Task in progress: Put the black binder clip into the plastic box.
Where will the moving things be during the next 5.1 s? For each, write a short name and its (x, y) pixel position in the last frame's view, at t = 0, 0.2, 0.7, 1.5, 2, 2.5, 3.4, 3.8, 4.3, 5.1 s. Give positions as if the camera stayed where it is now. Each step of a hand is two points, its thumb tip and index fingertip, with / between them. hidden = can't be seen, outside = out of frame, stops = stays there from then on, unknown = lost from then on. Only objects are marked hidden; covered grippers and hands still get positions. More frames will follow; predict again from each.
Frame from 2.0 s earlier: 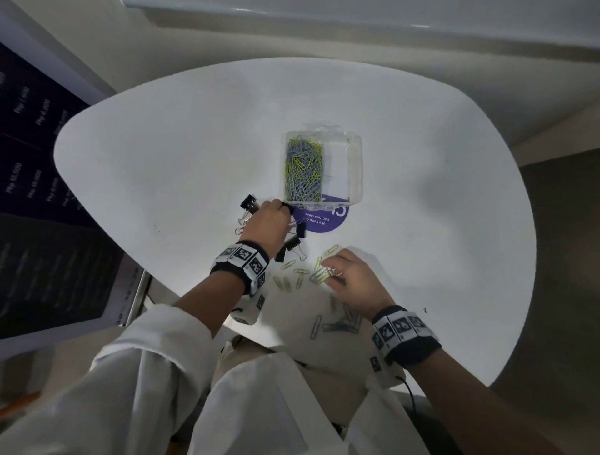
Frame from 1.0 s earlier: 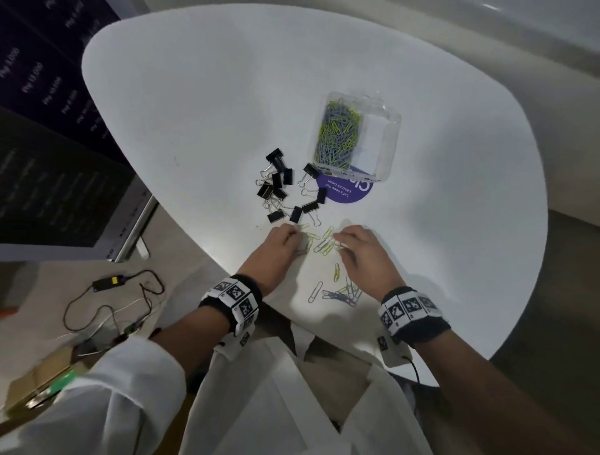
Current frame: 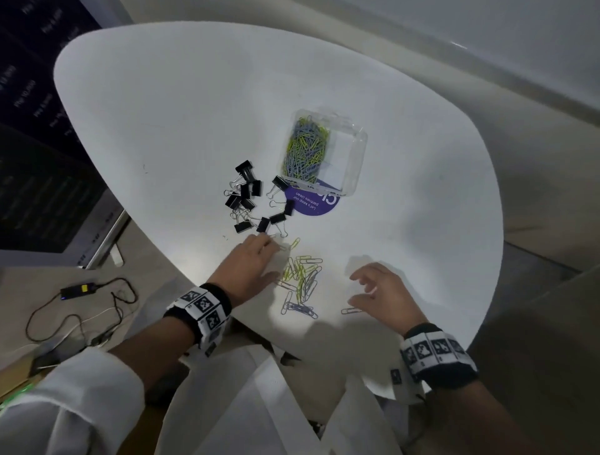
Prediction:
bunch of yellow and grey paper clips: (292, 272) (292, 272) (300, 277) (296, 261) (289, 258) (295, 261) (292, 252) (300, 259) (292, 261) (302, 138)
bunch of mostly grey paper clips: (303, 298) (303, 298) (310, 289) (309, 273) (322, 262) (334, 262) (339, 248) (346, 266) (326, 271) (329, 132)
left hand: (280, 276)/(280, 249) (279, 291)/(274, 246) (289, 308)/(301, 274) (286, 260)/(294, 246) (284, 248)/(289, 249) (291, 268)/(294, 253) (291, 246)/(299, 249) (307, 279)/(295, 266) (293, 261)/(288, 267) (294, 130)/(300, 130)
right hand: (352, 301)/(352, 281) (361, 324)/(357, 300) (317, 286)/(316, 256) (309, 272)/(311, 272) (324, 262)/(320, 255) (312, 265)/(327, 263) (331, 250)/(328, 260) (341, 252)/(338, 261) (315, 273)/(323, 276) (314, 138)/(311, 141)

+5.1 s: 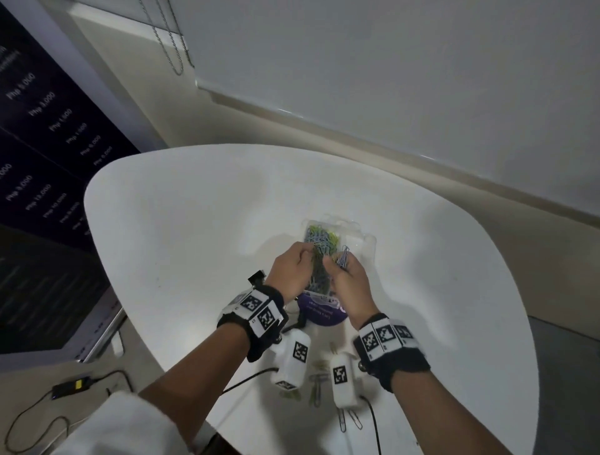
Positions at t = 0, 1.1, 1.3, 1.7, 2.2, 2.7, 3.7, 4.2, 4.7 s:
small bunch of yellow paper clips: hidden (322, 376) (323, 378) (328, 389) (324, 375) (299, 373) (303, 385) (302, 387) (308, 372)
small bunch of grey paper clips: (349, 419) (349, 419) (343, 407) (340, 395) (343, 386) (338, 389) (329, 394) (343, 388) (326, 384)
left hand: (306, 248)/(312, 243) (304, 389)/(313, 370) (306, 389)/(310, 386) (323, 376)/(340, 354) (299, 361)/(319, 351) (292, 356)/(287, 358) (300, 393)/(293, 395) (293, 371)/(291, 382) (301, 364)/(299, 358)
right hand: (326, 255)/(323, 257) (349, 430)/(352, 394) (338, 420)/(340, 405) (350, 403)/(341, 405) (353, 390)/(337, 377) (348, 387)/(339, 381) (333, 384)/(332, 375) (324, 391)/(328, 389) (330, 387)/(332, 392)

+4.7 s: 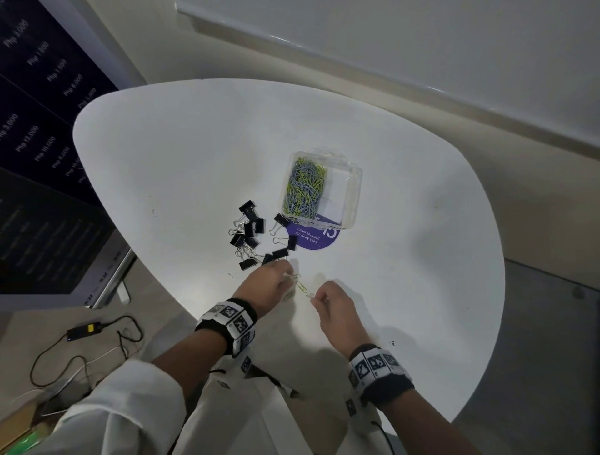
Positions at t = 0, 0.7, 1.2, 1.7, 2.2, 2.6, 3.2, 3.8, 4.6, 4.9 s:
clear plastic box: (321, 190) (321, 190) (321, 190) (321, 190) (321, 190) (321, 190) (321, 191) (324, 210) stops
black binder clip: (280, 253) (280, 253) (280, 253) (280, 253) (280, 253) (280, 253) (280, 253) (280, 253) (314, 285) (314, 286)
black binder clip: (247, 206) (247, 206) (247, 206) (247, 206) (247, 206) (250, 210) (256, 216) (274, 231) stops
black binder clip: (260, 225) (260, 225) (260, 225) hidden hidden hidden (263, 237) (280, 254) (291, 259) (291, 259)
black binder clip: (237, 240) (237, 240) (237, 240) hidden hidden hidden hidden (257, 264) (265, 264) (268, 268)
black binder clip: (251, 242) (251, 242) (251, 242) hidden hidden hidden hidden (266, 265) (277, 270) (282, 271)
left hand: (290, 280)/(288, 276) (280, 268)/(275, 279) (275, 275)/(271, 278) (273, 234)/(284, 241) (303, 171)/(308, 183) (272, 188)/(282, 181) (258, 256)/(260, 214) (268, 289)/(261, 246) (265, 278)/(257, 266) (273, 268)/(265, 260)
right hand: (316, 299)/(319, 302) (306, 292)/(310, 292) (321, 283)/(311, 279) (291, 301)/(296, 305) (295, 306)/(295, 304) (315, 198)/(312, 207) (299, 212)/(309, 193) (307, 258)/(313, 239) (310, 291)/(306, 280) (309, 286)/(299, 281)

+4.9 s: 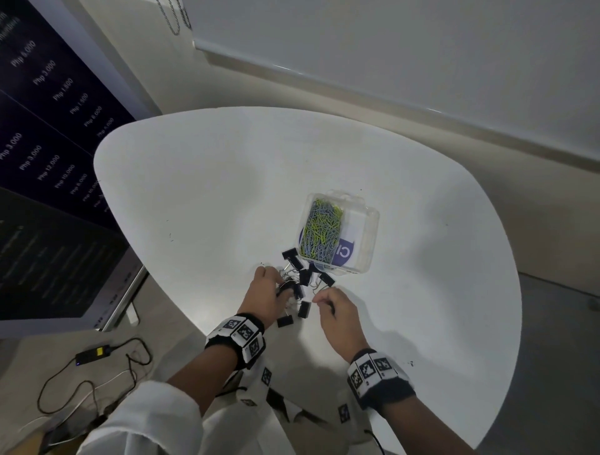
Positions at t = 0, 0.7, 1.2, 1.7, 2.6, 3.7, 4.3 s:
black binder clip: (331, 306) hidden hidden (360, 290) hidden (366, 233) (366, 233)
black binder clip: (304, 309) (334, 294) (355, 284) (354, 277) (361, 241) (349, 218) (349, 218)
black binder clip: (327, 279) (327, 279) (327, 279) (327, 279) (327, 279) (331, 273) (349, 299)
black binder clip: (290, 253) (290, 253) (290, 253) (290, 253) (290, 253) (292, 251) (263, 259)
black binder clip: (284, 288) (287, 284) (290, 285) (299, 293) (276, 299) hidden hidden
black binder clip: (297, 291) (298, 292) (299, 300) (307, 299) (290, 294) stops
left hand: (289, 289)/(281, 281) (293, 288)/(285, 280) (301, 287)/(287, 272) (301, 300)/(297, 284) (284, 284)/(282, 288) (282, 262)/(297, 245) (268, 262)/(273, 256)
right hand: (325, 306)/(316, 302) (333, 310)/(329, 315) (355, 279)/(353, 285) (356, 269)/(349, 270) (353, 243)/(355, 235) (333, 301)/(323, 277) (340, 304)/(339, 292)

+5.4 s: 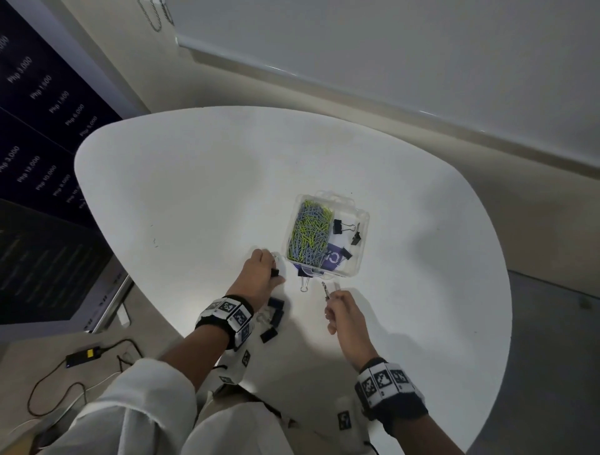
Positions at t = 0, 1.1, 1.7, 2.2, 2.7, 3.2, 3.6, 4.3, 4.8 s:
black binder clip: (328, 296) (335, 254) (335, 254) (335, 254) (335, 254) (335, 254) (335, 254) hidden hidden
black binder clip: (305, 273) hidden (307, 290) (327, 309) (323, 318) (319, 329) hidden hidden hidden
black binder clip: (268, 335) (268, 335) (271, 318) (259, 311) hidden hidden hidden hidden hidden
black binder clip: hidden hidden (279, 307) (282, 309) (289, 309) (311, 319) (327, 301) (348, 234) hidden
black binder clip: (276, 303) hidden (282, 294) (280, 296) (278, 291) (272, 295) (321, 260) (334, 256) hidden
left hand: (281, 276)/(271, 265) (307, 262)/(307, 258) (267, 324)/(276, 300) (265, 314)/(268, 305) (285, 293)/(282, 277) (281, 297)/(275, 290) (330, 256)/(322, 266) (329, 262)/(334, 252) (316, 286)/(319, 283)
right hand: (329, 302)/(328, 305) (337, 284)/(330, 272) (307, 311)/(306, 279) (326, 311)/(321, 304) (283, 316)/(287, 304) (304, 330)/(312, 319) (314, 299)/(324, 304) (344, 242)/(346, 241) (340, 288)/(337, 268)

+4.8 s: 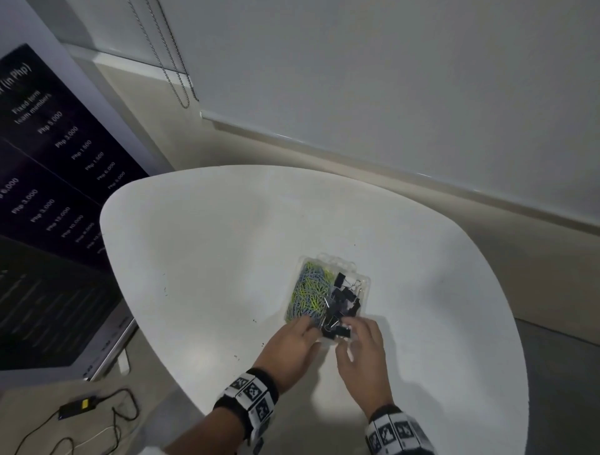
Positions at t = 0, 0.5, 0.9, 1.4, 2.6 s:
left hand: (319, 341)/(323, 337) (332, 336)/(347, 315) (314, 332)/(318, 314) (299, 337)/(299, 325) (297, 326)/(299, 310)
right hand: (344, 343)/(340, 322) (343, 370)/(335, 362) (337, 370)/(336, 378) (325, 316)/(319, 306) (349, 317)/(350, 295)

